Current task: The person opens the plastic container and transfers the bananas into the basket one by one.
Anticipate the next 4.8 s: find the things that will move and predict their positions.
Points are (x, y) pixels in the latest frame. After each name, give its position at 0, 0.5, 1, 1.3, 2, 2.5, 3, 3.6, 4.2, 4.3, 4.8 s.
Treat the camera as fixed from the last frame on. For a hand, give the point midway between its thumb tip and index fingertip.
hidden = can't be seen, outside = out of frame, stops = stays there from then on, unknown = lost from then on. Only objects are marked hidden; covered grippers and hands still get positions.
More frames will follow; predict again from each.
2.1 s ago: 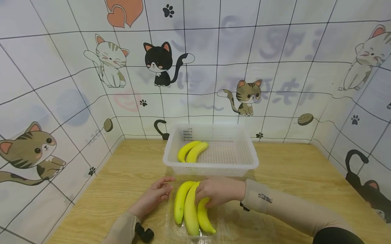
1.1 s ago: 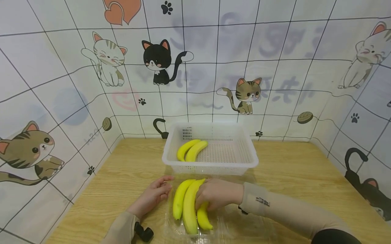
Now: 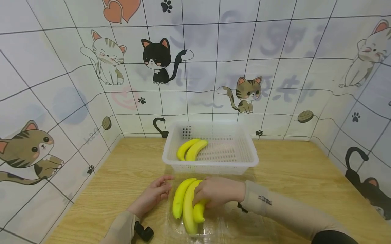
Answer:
small yellow banana: (199, 207) (190, 204) (187, 202) (188, 201) (186, 199) (188, 197) (188, 195) (189, 188) (189, 179) (190, 178) (191, 169)
right hand: (202, 206) (193, 201) (190, 200) (191, 198) (190, 194) (192, 193) (192, 189) (193, 182) (194, 175) (194, 173) (194, 166)

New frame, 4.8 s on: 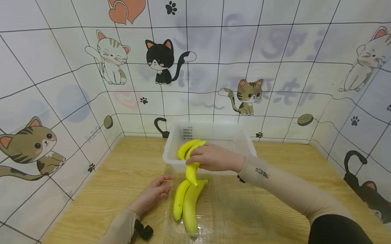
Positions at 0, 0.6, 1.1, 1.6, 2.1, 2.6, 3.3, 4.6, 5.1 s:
small yellow banana: (192, 169) (195, 158) (196, 153) (196, 148) (196, 149) (198, 150) (200, 152) stops
right hand: (195, 166) (200, 156) (200, 150) (201, 145) (201, 145) (202, 147) (205, 149) (205, 151) (206, 147)

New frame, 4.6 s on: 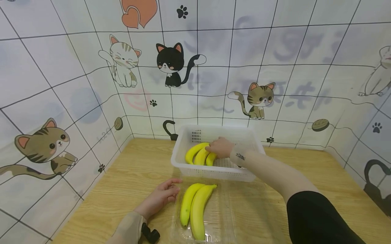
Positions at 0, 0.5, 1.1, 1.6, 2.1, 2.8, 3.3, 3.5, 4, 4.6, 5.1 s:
right hand: (213, 154) (214, 151) (211, 145) (200, 173) (195, 203) (200, 213) (200, 214) (200, 214) (200, 214) stops

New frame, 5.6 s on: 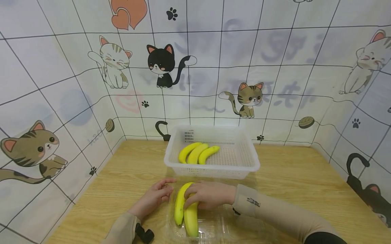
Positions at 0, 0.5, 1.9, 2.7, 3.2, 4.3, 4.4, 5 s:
large yellow banana: (191, 209) (190, 207) (189, 202) (189, 202) (189, 199) (191, 184) (191, 183) (194, 170)
right hand: (194, 207) (194, 204) (191, 198) (193, 198) (192, 196) (194, 181) (194, 180) (198, 169)

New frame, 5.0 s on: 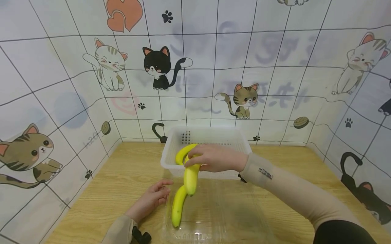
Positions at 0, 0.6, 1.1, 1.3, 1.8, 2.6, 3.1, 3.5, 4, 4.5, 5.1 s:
large yellow banana: (191, 171) (196, 160) (201, 151) (202, 150) (204, 153) (208, 157) (210, 159) (210, 159) (214, 156) stops
right hand: (195, 169) (200, 159) (205, 152) (206, 150) (207, 153) (210, 158) (210, 162) (210, 161) (209, 151) (194, 155) (179, 189)

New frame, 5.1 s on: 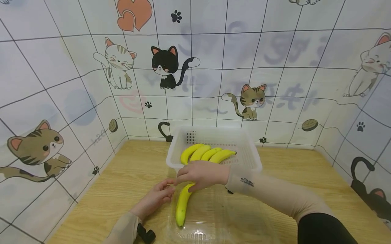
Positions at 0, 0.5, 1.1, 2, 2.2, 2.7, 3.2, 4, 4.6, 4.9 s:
yellow banana with green spot: (183, 201) (183, 201) (183, 203) (184, 205) (184, 205) (185, 204) (186, 202) (185, 194) (185, 194) (187, 190)
right hand: (184, 189) (185, 200) (186, 201) (186, 202) (186, 202) (188, 202) (189, 201) (187, 191) (187, 192) (190, 187)

